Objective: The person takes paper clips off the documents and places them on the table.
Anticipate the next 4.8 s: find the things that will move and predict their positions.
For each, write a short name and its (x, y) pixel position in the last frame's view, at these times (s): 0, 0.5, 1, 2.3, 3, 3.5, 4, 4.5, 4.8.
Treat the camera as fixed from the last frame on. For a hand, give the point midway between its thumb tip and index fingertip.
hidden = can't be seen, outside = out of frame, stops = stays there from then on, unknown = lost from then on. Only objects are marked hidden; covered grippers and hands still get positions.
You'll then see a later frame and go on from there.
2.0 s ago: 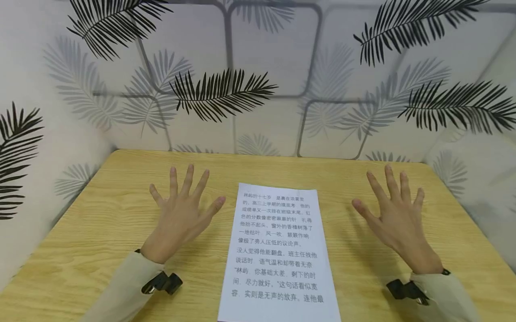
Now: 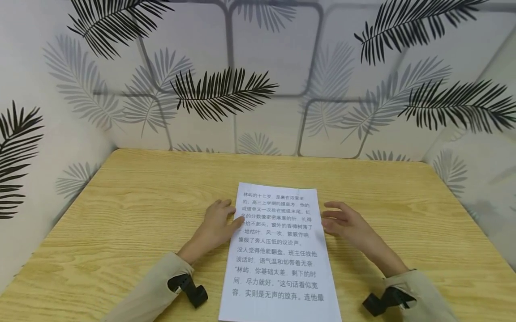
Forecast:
stack of printed white documents: (279, 247) (276, 247) (276, 245) (286, 225) (279, 226) (279, 232) (281, 238) stops
left hand: (243, 210) (240, 199) (240, 200) (240, 189) (237, 190) (238, 192) (241, 196) stops
right hand: (319, 208) (318, 208) (316, 208) (330, 190) (332, 186) (340, 169) (340, 166) (337, 162) (333, 161)

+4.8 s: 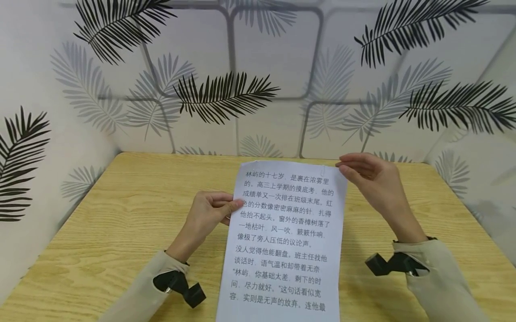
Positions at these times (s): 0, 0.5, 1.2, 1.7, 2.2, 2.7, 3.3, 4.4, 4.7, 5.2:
small paper clip: (322, 171) (322, 171) (328, 173) (323, 171) (323, 170) (332, 165) (348, 157) hidden hidden hidden
right hand: (335, 163) (327, 165) (319, 173) (314, 171) (315, 171) (322, 165) (336, 158) (332, 196) (331, 200) (332, 204)

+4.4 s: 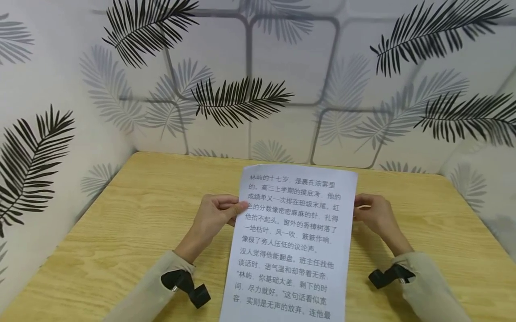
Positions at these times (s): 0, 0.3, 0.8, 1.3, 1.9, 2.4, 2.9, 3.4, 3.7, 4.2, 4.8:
small paper clip: (260, 167) (260, 167) (260, 167) (260, 167) (260, 167) (260, 167) (260, 167) (261, 166) (262, 165) (280, 146) (333, 148)
right hand: (343, 202) (342, 207) (343, 211) (350, 191) (337, 147) (296, 156) (264, 166) (257, 171) (259, 171) (274, 153) (326, 145)

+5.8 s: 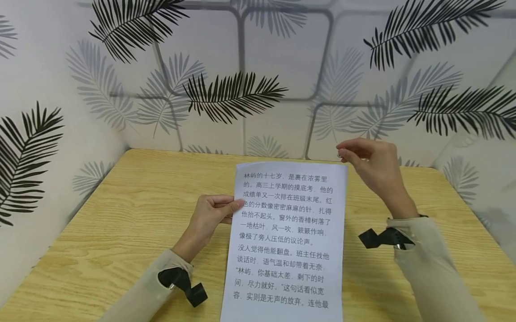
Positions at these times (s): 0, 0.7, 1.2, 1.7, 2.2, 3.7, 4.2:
small paper clip: (339, 156) (353, 166) (359, 179) (354, 205) (351, 216) hidden hidden
right hand: (335, 150) (345, 158) (351, 172) (346, 197) (344, 206) (336, 217) (328, 217)

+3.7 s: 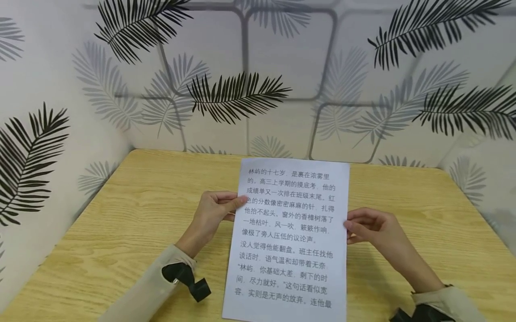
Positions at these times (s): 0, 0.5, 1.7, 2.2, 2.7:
stack of printed white documents: (290, 238) (287, 239) (288, 253) stops
left hand: (250, 196) (250, 199) (248, 217) stops
right hand: (340, 217) (332, 218) (327, 228) stops

